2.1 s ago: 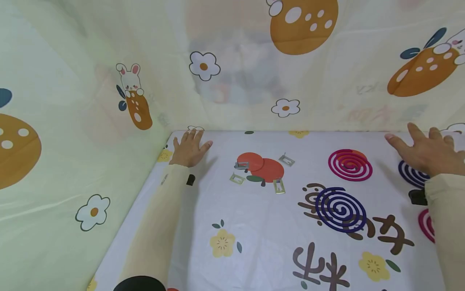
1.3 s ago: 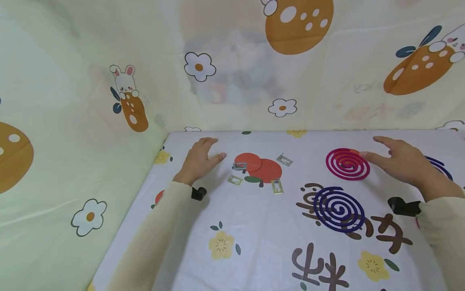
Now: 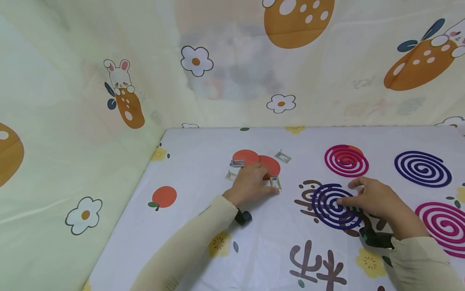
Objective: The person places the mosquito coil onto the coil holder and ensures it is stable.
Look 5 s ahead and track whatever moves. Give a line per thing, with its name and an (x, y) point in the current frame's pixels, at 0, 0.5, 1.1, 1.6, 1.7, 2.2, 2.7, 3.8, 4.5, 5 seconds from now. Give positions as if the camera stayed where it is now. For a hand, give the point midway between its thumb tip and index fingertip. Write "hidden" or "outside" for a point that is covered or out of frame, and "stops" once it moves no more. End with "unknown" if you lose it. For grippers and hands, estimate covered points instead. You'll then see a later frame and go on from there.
dark purple mosquito coil: (337, 206) (337, 206) (337, 207) (336, 207) (335, 208) (332, 210) (328, 210) (321, 208) (316, 203) (312, 201)
small metal coil holder: (275, 184) (275, 184) (274, 186) (276, 185) (276, 185) (276, 189) (276, 189) (276, 197) (278, 197) (279, 198)
left hand: (280, 185) (280, 184) (279, 183) (282, 186) (282, 186) (280, 189) (280, 192) (281, 203) (283, 208) (286, 210)
right hand: (348, 193) (349, 196) (349, 197) (348, 198) (347, 198) (341, 199) (334, 195) (329, 195) (324, 190) (321, 189)

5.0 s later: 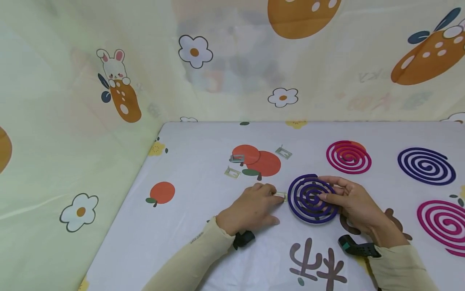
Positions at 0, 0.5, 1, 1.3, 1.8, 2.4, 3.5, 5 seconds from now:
dark purple mosquito coil: (313, 199) (310, 197) (304, 197) (302, 195) (294, 193) (289, 194) stops
left hand: (287, 208) (289, 210) (292, 211) (293, 213) (296, 213) (297, 214) unknown
right hand: (323, 186) (319, 185) (313, 185) (310, 183) (302, 181) (297, 183) stops

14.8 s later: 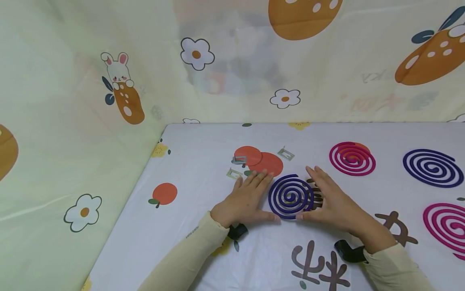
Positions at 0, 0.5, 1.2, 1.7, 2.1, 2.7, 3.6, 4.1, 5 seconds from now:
dark purple mosquito coil: (291, 196) (291, 196) (292, 197) (294, 194) (301, 189) (311, 180) stops
small metal coil holder: (290, 201) (290, 201) (291, 202) (293, 199) (300, 193) (310, 185) stops
right hand: (305, 189) (302, 193) (302, 197) (306, 194) (312, 189) (321, 181) stops

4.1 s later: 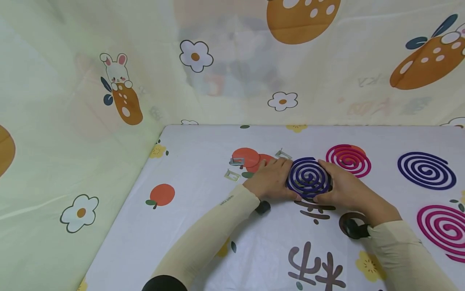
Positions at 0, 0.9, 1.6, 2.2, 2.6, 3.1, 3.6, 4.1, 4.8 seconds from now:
left hand: (303, 179) (304, 182) (304, 181) (305, 180) (304, 179) (301, 178) (285, 156) (287, 152) (287, 159)
right hand: (320, 179) (321, 181) (323, 180) (323, 182) (323, 181) (326, 179) (347, 158) (360, 151) (361, 158)

